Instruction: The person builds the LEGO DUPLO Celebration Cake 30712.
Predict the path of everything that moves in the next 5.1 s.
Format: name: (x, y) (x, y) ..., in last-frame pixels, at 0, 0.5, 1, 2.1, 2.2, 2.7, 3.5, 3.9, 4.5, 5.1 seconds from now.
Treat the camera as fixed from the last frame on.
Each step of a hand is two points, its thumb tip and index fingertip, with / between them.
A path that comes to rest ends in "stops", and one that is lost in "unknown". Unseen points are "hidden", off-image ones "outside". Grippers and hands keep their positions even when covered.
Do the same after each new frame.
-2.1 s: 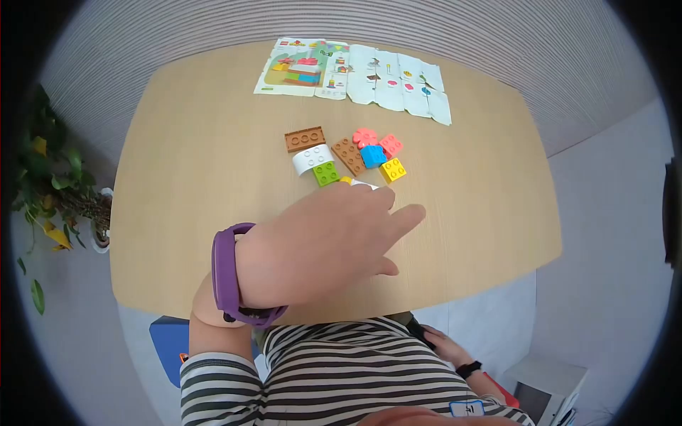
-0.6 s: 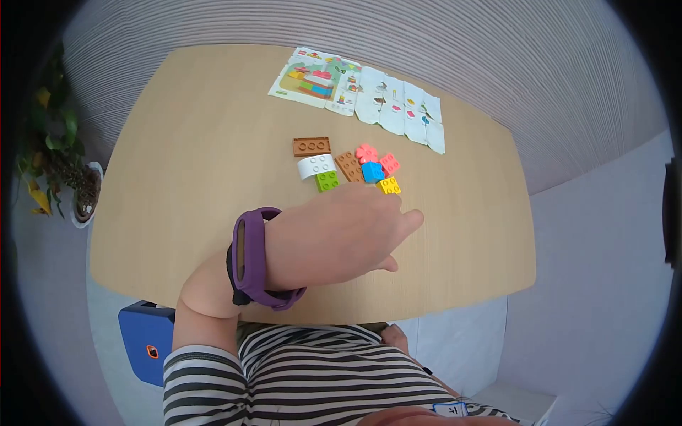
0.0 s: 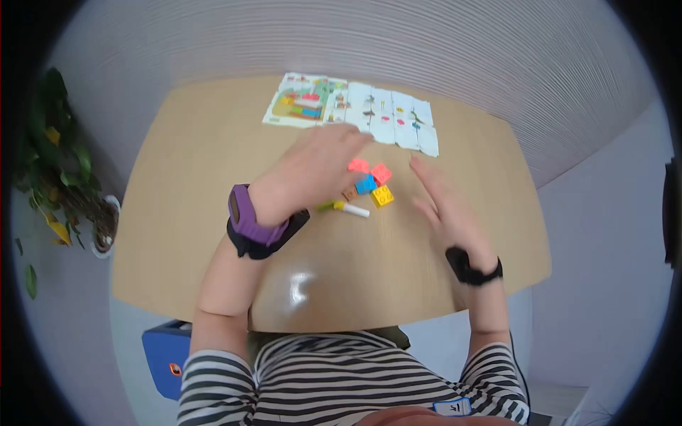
left hand: (360, 174)/(367, 138) (301, 94)/(284, 68) (291, 94)/(275, 72) unknown
right hand: (416, 205)/(416, 169) (391, 92)/(403, 70) (383, 102)/(393, 77) (383, 99)/(392, 70) (383, 99)/(392, 71) unknown

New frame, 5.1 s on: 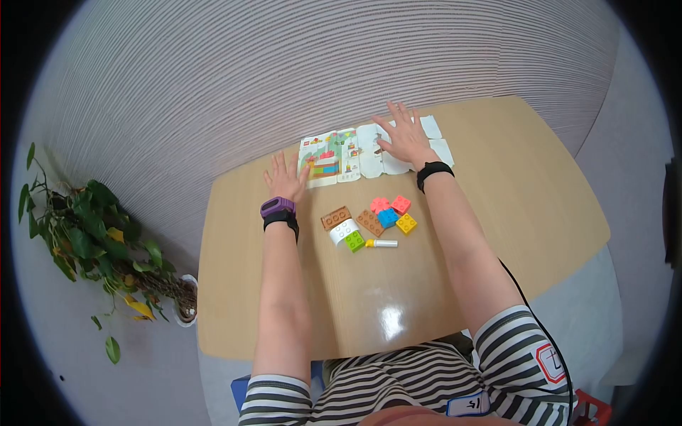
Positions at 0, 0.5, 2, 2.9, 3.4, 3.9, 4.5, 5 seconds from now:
brown 2x4 plate: (370, 223) (370, 223) (370, 223) (370, 223) (370, 223) (369, 223) (367, 251) (388, 257)
white curved brick: (343, 230) (343, 230) (354, 227) (342, 239) (334, 246) stops
left hand: (307, 167)/(293, 154) (313, 178)/(302, 162) (349, 259)/(353, 234) (349, 252)/(352, 239) (344, 218)/(349, 207) (360, 230)/(368, 214) (356, 261)/(353, 243) (376, 266)/(373, 251)
right hand: (380, 139)/(375, 116) (384, 153)/(380, 126) (383, 248)/(382, 241) (389, 246)/(386, 238) (389, 238)/(388, 237) (390, 239)/(391, 239) (397, 225)/(395, 221) (398, 215)/(383, 211)

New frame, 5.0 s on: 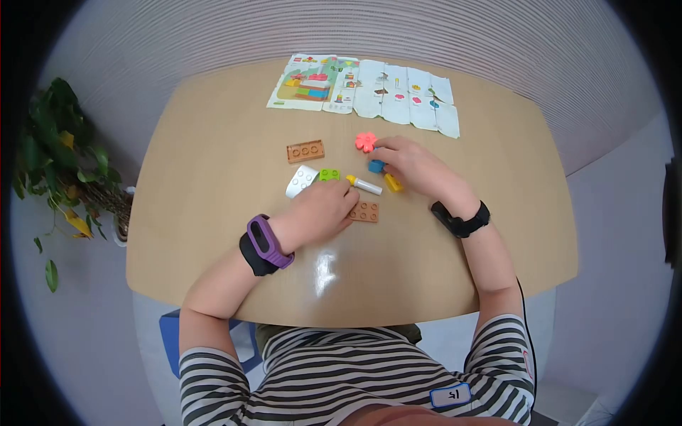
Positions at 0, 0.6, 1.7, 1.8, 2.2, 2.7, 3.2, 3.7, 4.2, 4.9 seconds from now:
brown 2x4 plate: (361, 212) (353, 211) (355, 211) (355, 211) (352, 214) (338, 218) (339, 215) (340, 217) (366, 216) (367, 217)
blue square brick: (377, 166) (382, 156) (400, 219) (398, 223) (374, 196) (353, 211) stops
left hand: (347, 221)/(348, 201) (342, 226)/(339, 204) (342, 226)/(340, 202) (342, 226)/(339, 203) (336, 232)/(333, 208) (335, 225)/(335, 207) stops
right hand: (390, 167)/(374, 156) (388, 168)/(375, 153) (405, 224)/(396, 205) (405, 227)/(392, 210) (382, 209)/(375, 189) (355, 223)/(353, 204) (360, 222)/(360, 210) (361, 221)/(363, 213) (377, 210)/(373, 202) (406, 166)/(393, 160)

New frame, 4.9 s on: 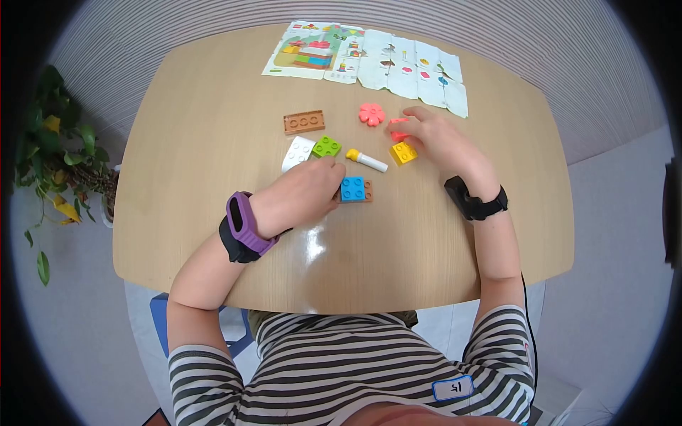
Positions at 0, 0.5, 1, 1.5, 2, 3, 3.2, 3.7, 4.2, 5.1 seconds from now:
brown 2x4 plate: (368, 191) (368, 190) (339, 195) (339, 196) (341, 197) (358, 202) stops
coral square brick: (400, 129) (413, 133) (362, 182) stops
lime green square brick: (326, 148) (326, 148) (326, 148) (326, 148) (326, 148) (387, 151) (393, 152) (396, 169) (400, 157) (397, 157)
right hand: (411, 139)/(397, 131) (416, 133)/(410, 126) (376, 195)/(357, 172) (371, 200)/(354, 178) (369, 201)/(356, 185) (396, 165)/(378, 152) (402, 165)/(381, 145) (404, 176)/(387, 166) (405, 168)/(387, 154) (404, 171)/(384, 146)

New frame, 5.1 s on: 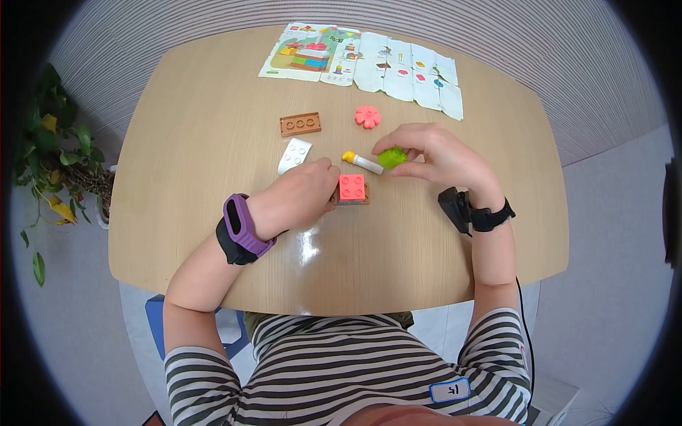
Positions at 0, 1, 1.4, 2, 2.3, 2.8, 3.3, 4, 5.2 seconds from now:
coral square brick: (352, 186) (350, 190) (350, 199) (356, 199) stops
lime green square brick: (391, 159) (364, 175) (354, 186) (356, 184) (357, 184) (356, 184) (354, 193) (357, 195) (358, 197)
yellow square brick: (399, 157) (399, 157) (399, 157) (399, 157) (398, 156) (400, 148) (351, 179) stops
white toy candle with yellow flame: (362, 163) (362, 163) (362, 163) (362, 163) (362, 163) (362, 163) (362, 163) (362, 163) (377, 163)
right hand: (398, 173)/(378, 149) (381, 192)/(359, 160) (367, 200)/(345, 179) (407, 163)/(396, 134) (401, 169)/(396, 148) (407, 159)/(401, 135) (371, 192)/(361, 161) (384, 162)/(373, 139) (375, 177)/(371, 162)

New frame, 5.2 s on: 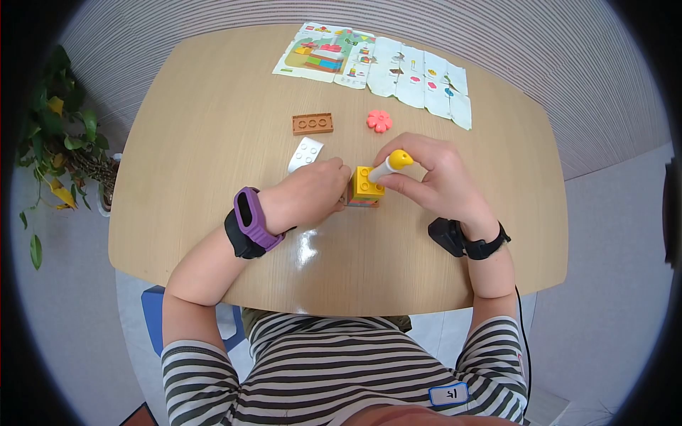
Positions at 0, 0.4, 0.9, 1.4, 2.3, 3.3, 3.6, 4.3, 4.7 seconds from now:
brown 2x4 plate: (362, 207) (363, 205) (362, 204) (363, 205) hidden (363, 205) (359, 204) (344, 193) (344, 195)
blue square brick: (362, 206) (363, 203) (362, 202) (363, 203) hidden (363, 203) (360, 202) (344, 191) (345, 192)
coral square brick: (363, 202) (364, 200) (363, 200) (364, 201) hidden (364, 200) (361, 199) (344, 187) (345, 189)
lime green square brick: (365, 199) (365, 197) (364, 197) (366, 197) hidden (366, 197) (364, 196) (344, 183) (346, 184)
yellow square brick: (369, 182) (367, 180) (367, 181) (369, 180) hidden (369, 180) (366, 180) (345, 165) (347, 169)
white toy candle with yellow flame: (389, 166) (381, 168) (381, 168) (382, 168) (381, 167) (381, 169) (378, 171) (351, 150) (355, 154)
white curved brick: (306, 153) (306, 153) (306, 153) (306, 153) (306, 153) (306, 153) (304, 150) (298, 142) (298, 142)
right hand: (386, 179)/(383, 164) (376, 180)/(380, 165) (376, 182)/(379, 164) (382, 172)/(389, 157) (391, 170)/(382, 153) (387, 173)/(374, 151) (387, 177)/(372, 154) (361, 135)/(339, 119) (325, 153)/(295, 151)

